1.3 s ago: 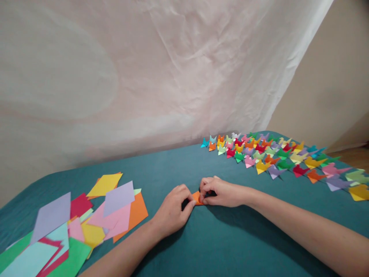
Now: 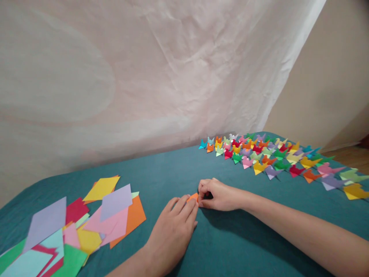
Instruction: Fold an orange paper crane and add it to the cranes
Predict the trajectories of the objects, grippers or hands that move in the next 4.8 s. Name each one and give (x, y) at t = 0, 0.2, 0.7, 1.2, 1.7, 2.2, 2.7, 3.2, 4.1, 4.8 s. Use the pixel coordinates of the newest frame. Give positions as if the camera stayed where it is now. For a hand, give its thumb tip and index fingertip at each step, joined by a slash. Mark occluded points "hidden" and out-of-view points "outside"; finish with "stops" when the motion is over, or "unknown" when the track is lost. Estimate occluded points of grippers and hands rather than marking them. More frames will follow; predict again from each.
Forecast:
left hand: (195, 220)/(201, 206) (204, 236)/(201, 207) (204, 241)/(201, 207) (204, 240)/(201, 207) (204, 240)/(201, 206) (202, 242)/(200, 207) (201, 243)/(200, 207) (199, 239)/(201, 207) (193, 202)/(194, 206) (192, 200)/(192, 206)
right hand: (201, 204)/(202, 205) (201, 204)/(202, 206) (208, 201)/(205, 204) (203, 204)/(204, 203) (204, 202)/(203, 203) (204, 201)/(203, 202) (204, 201)/(204, 202) (212, 212)/(199, 207) stops

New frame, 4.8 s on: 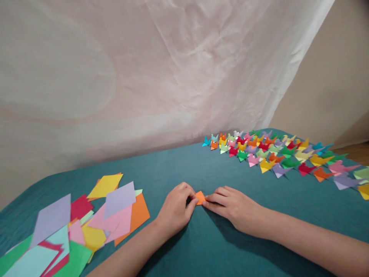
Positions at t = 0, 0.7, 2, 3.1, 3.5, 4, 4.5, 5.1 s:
left hand: (196, 199)/(197, 204) (196, 200)/(196, 204) (195, 200)/(198, 203) (194, 214)/(199, 207) (193, 214)/(199, 204) (192, 213)/(199, 208) (189, 213)/(196, 209) (191, 216)/(198, 207)
right hand: (217, 211)/(202, 207) (217, 211)/(202, 207) (217, 211)/(201, 206) (214, 212)/(201, 207) (216, 211)/(204, 208) (217, 210)/(207, 209) (219, 211)/(206, 209) (201, 190)/(193, 188)

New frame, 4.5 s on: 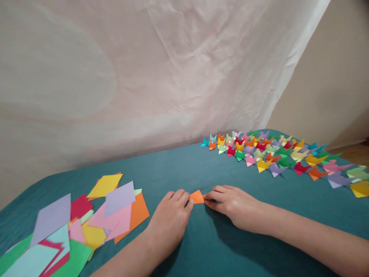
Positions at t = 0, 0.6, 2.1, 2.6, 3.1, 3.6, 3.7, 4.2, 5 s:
left hand: (188, 211)/(195, 207) (190, 214)/(197, 206) (192, 204)/(197, 202) (191, 205)/(198, 200) (191, 205)/(199, 202) (190, 207)/(197, 201) (190, 207)/(197, 201) (193, 204)/(198, 201) (196, 214)/(201, 205)
right hand: (216, 209)/(204, 207) (199, 189)/(191, 187) (204, 201)/(201, 206) (202, 202)/(200, 204) (201, 198)/(204, 201) stops

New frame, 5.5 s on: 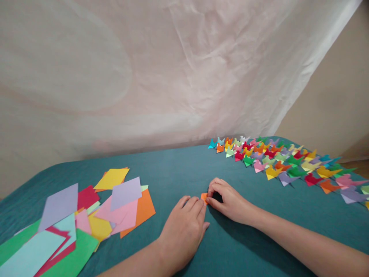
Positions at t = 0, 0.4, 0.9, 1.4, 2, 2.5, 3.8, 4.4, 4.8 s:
left hand: (208, 223)/(209, 206) (209, 224)/(209, 206) (210, 223)/(209, 206) (210, 223)/(208, 206) (211, 224)/(210, 209) (211, 222)/(211, 206) (203, 227)/(205, 220) (205, 229)/(206, 219) (205, 237)/(206, 223)
right hand: (210, 198)/(210, 200) (211, 197)/(211, 199) (221, 209)/(206, 203) (220, 211)/(206, 205) stops

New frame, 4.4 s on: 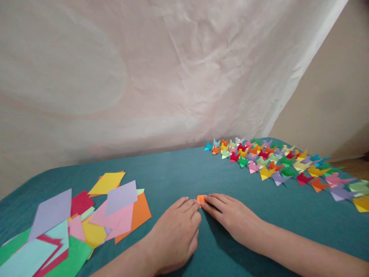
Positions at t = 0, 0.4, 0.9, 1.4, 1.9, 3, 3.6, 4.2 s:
small folded orange paper: (201, 201) (200, 201) (201, 201) (199, 203) (199, 204) (205, 201) (207, 206) (209, 200)
left hand: (201, 231)/(202, 222) (201, 239)/(202, 226) (199, 239)/(201, 228) (199, 241)/(198, 232) (198, 243)/(195, 238) (207, 208)/(203, 197) (210, 202)/(205, 204) (206, 197)/(205, 204)
right hand: (215, 216)/(201, 206) (214, 214)/(203, 206) (215, 211)/(204, 204) (211, 211)/(199, 202) (210, 212)/(199, 202) (211, 206)/(204, 198) (212, 201)/(210, 205) (210, 206)/(213, 214)

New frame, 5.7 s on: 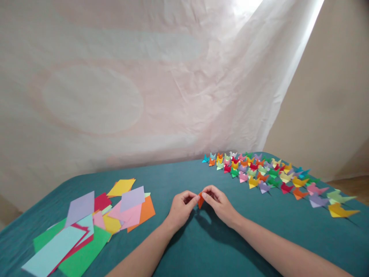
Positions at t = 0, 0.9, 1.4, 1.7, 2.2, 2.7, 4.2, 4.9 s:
left hand: (200, 197)/(199, 202) (198, 197)/(197, 201) (197, 195)/(196, 200) (198, 194)/(197, 200) (198, 197)/(198, 200) (195, 197)/(195, 197) (196, 206)/(203, 201) (196, 206)/(203, 199)
right hand: (204, 194)/(203, 196) (203, 200)/(202, 200) (202, 198)/(203, 202) (200, 201)/(202, 205) (202, 198)/(203, 203) (204, 194)/(205, 200) (204, 203)/(201, 203) (207, 202)/(209, 205)

